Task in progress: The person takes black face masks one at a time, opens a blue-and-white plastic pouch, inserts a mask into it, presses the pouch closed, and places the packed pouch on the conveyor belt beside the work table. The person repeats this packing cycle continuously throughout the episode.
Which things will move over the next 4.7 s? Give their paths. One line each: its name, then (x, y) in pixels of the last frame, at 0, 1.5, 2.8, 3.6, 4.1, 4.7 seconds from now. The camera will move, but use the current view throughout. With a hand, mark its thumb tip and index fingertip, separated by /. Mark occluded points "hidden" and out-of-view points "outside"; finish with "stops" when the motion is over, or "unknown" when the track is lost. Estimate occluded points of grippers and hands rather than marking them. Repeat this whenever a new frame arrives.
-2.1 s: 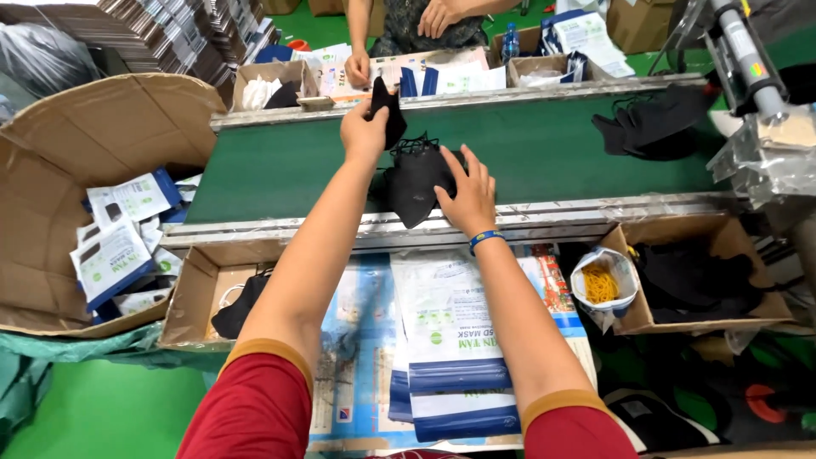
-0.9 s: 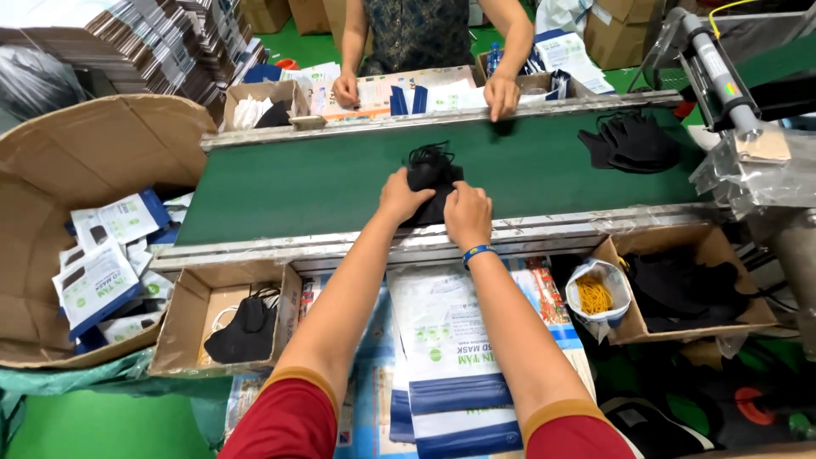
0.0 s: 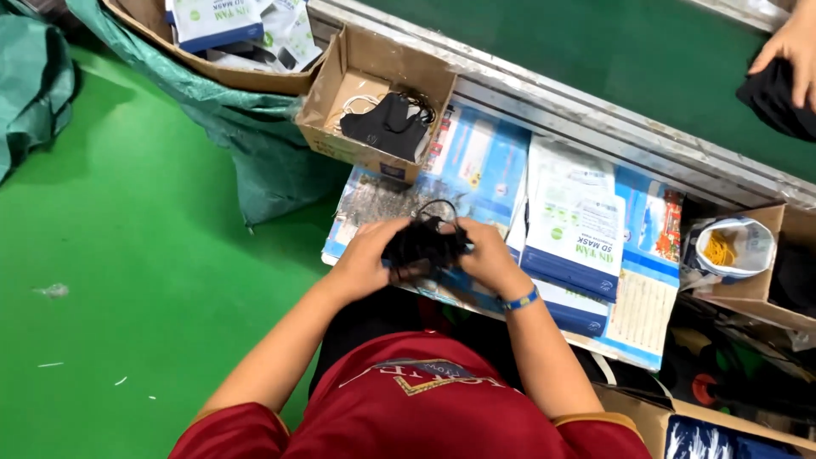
bunch of black face masks: (423, 246) (523, 311) (512, 231) (467, 260) hidden hidden
blue-and-white plastic pouch: (574, 232) (577, 224) (609, 232) (529, 242) (530, 316) (531, 314)
left hand: (415, 270)/(409, 219) (527, 311)/(528, 282) (523, 234)/(529, 225) (500, 264)/(518, 261) (505, 319)/(500, 315) (528, 283)/(516, 277)
right hand: (445, 256)/(444, 235) (577, 269)/(575, 254) (534, 252)/(549, 211) (504, 309)/(525, 251) (528, 309)/(555, 310) (603, 297)/(595, 292)

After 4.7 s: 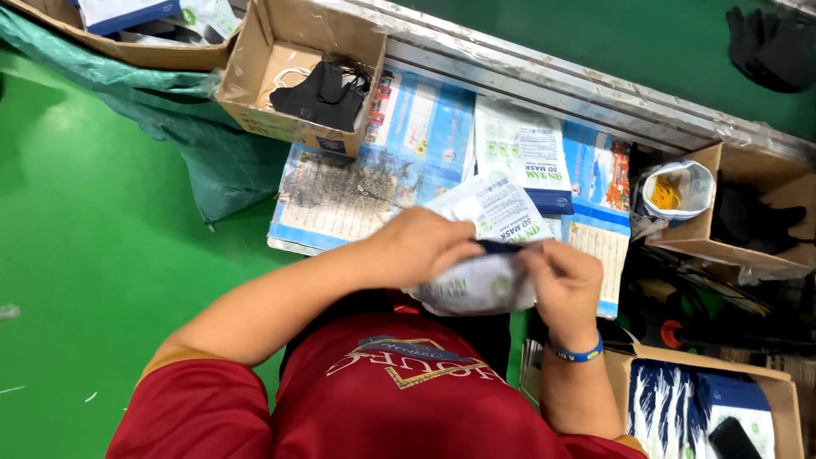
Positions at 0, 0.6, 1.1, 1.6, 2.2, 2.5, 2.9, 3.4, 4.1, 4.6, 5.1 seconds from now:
blue-and-white plastic pouch: (491, 214) (498, 223) (551, 150) (526, 163) stops
left hand: (466, 246)/(455, 241) (453, 228)/(441, 186) (424, 173)/(423, 138) (389, 186)/(382, 160) (378, 195)/(369, 171) (376, 197)/(369, 170) (380, 197)/(372, 171) (382, 198)/(375, 171) (384, 195)/(375, 173) (391, 193)/(383, 170) (391, 191)/(382, 167)
right hand: (541, 251)/(533, 247) (539, 228)/(558, 212) (587, 167)/(605, 167) (620, 46)/(639, 40) (601, 62)/(607, 58) (599, 57)/(610, 50) (603, 55)/(615, 44) (608, 57)/(624, 44) (601, 70)/(620, 54) (612, 64)/(629, 57) (611, 63)/(625, 58)

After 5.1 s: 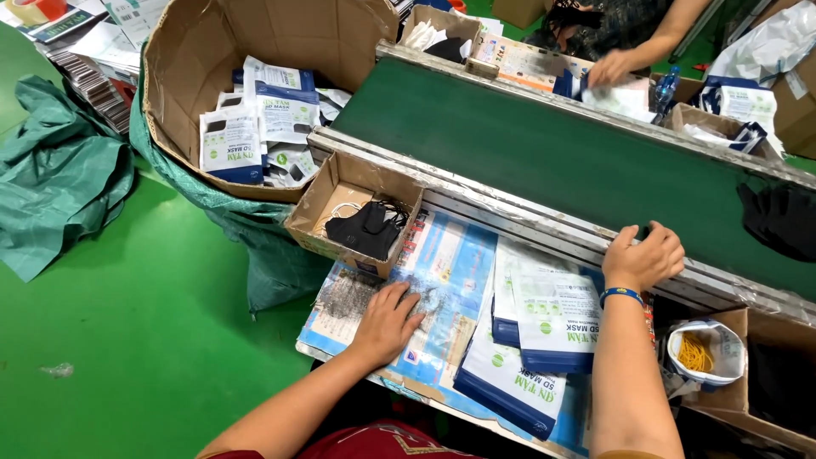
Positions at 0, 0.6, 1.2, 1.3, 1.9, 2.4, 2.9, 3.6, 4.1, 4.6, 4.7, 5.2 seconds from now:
bunch of black face masks: (780, 219) (780, 219) (536, 152) (540, 148) (562, 180) (424, 346) (437, 336) (419, 361) (476, 430) (483, 439) (481, 430) (472, 363)
blue-and-white plastic pouch: (558, 320) (558, 320) (558, 320) (558, 320) (558, 320) (558, 320) (558, 320) (571, 322) (545, 335) (546, 331) (546, 339) (556, 343)
left hand: (420, 318)/(415, 295) (417, 320)/(414, 296) (453, 270)/(458, 241) (488, 217)/(488, 190) (544, 194)/(532, 154) (409, 338)/(419, 286) (431, 339)/(433, 307) (410, 362)/(420, 347) (466, 427)/(485, 413) (477, 429)/(490, 412) (480, 420)/(491, 395) (486, 349)/(490, 334)
right hand: (635, 231)/(649, 228) (653, 212)/(687, 206) (544, 170)/(555, 170) (547, 170)/(553, 169) (582, 183)/(593, 171) (445, 348)/(443, 306) (439, 349)/(454, 310) (591, 380)/(585, 352) (520, 376)/(516, 357) (527, 353)/(524, 336) (533, 344)/(526, 327) (515, 353)/(519, 330)

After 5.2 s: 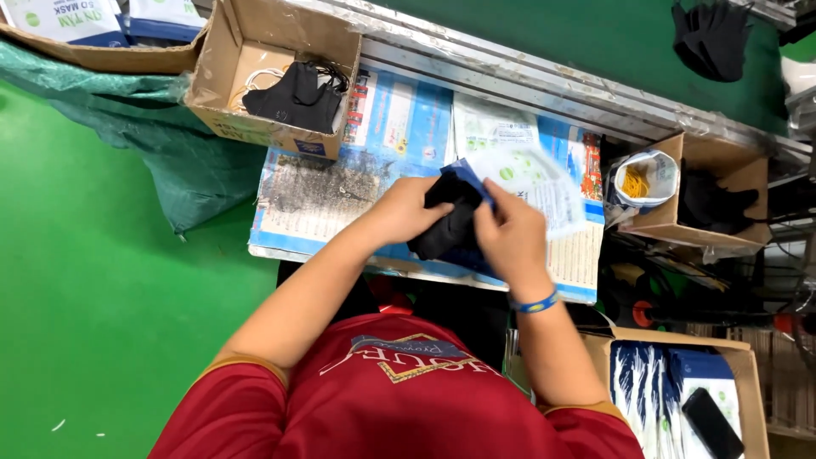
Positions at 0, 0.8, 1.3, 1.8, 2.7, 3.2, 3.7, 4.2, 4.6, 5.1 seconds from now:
bunch of black face masks: (446, 219) (421, 237) hidden hidden hidden hidden hidden hidden hidden hidden
blue-and-white plastic pouch: (520, 189) (474, 226) (469, 306) (461, 290) (461, 215) hidden hidden hidden hidden hidden
blue-and-white plastic pouch: hidden (500, 143) (500, 143) (500, 143) (500, 143) (502, 154) (503, 180) stops
stack of blue-and-white plastic pouches: (493, 134) (493, 134) (493, 134) (493, 134) (493, 134) (498, 185) (502, 182) stops
left hand: (450, 210)/(452, 196) (437, 254)/(451, 243) (452, 324)/(452, 315) (447, 279)/(447, 265) (394, 192)/(400, 191) (446, 205)/(440, 175) (462, 225)/(444, 181) (457, 207)/(439, 168) (370, 205)/(360, 174) (363, 203)/(354, 177)
right hand: (482, 206)/(484, 183) (448, 257)/(453, 219) (458, 312)/(455, 270) (473, 277)/(468, 270) (594, 226)/(582, 224) (547, 169)/(564, 162) (532, 226)/(548, 212) (549, 227)/(557, 212) (563, 225)/(549, 209) (547, 226)/(537, 211)

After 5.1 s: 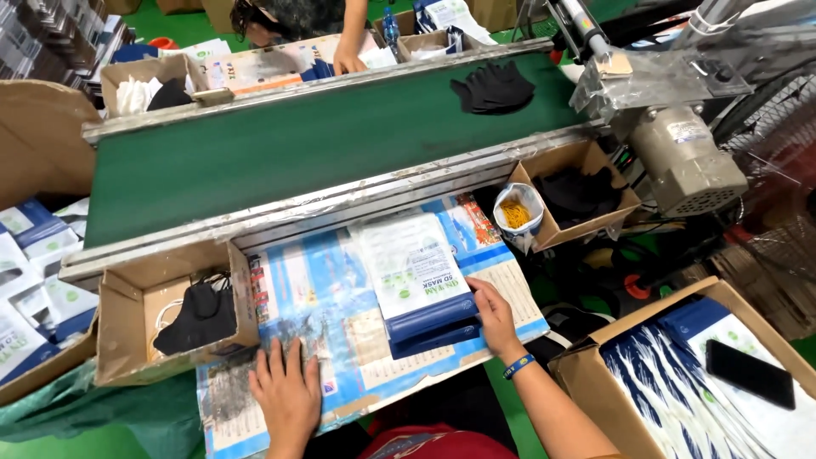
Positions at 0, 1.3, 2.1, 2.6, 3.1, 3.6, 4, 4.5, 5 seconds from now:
bunch of black face masks: (493, 88) (328, 137) (292, 382) (311, 429) (312, 395) (408, 399) (445, 398) (419, 369) (368, 364)
blue-and-white plastic pouch: (416, 274) (416, 274) (416, 274) (416, 274) (416, 274) (426, 272) (425, 265) (418, 269) (419, 304)
left hand: (314, 361)/(296, 342) (328, 150)/(290, 151) (322, 393)/(287, 346) (328, 411)/(306, 373) (324, 401)/(311, 362) (409, 400)/(403, 380) (460, 399)/(452, 385) (416, 354)/(425, 328) (381, 340)/(381, 329)
right hand: (478, 291)/(465, 280) (345, 160)/(349, 156) (349, 384)/(318, 321) (346, 380)/(357, 357) (365, 396)/(348, 373) (458, 320)/(449, 308) (456, 311)/(449, 302) (447, 303)/(426, 297) (396, 351)/(378, 317)

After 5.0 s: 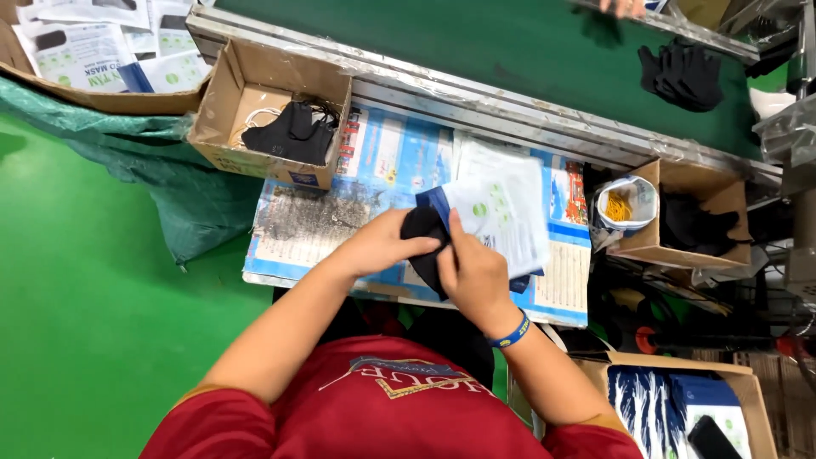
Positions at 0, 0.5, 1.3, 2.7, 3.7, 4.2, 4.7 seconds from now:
blue-and-white plastic pouch: (491, 223) (431, 294) (449, 316) (437, 301) hidden hidden hidden
left hand: (431, 238)/(434, 230) (434, 310)/(443, 291) (439, 301)/(429, 295) (401, 267)/(395, 269) (330, 231)/(322, 208) (331, 229)/(321, 206) (332, 227)/(319, 202)
right hand: (443, 253)/(447, 212) (432, 324)/(432, 270) (479, 292)/(476, 292) (564, 271)/(550, 273) (561, 245)/(547, 237) (556, 245)/(541, 235) (547, 245)/(532, 237)

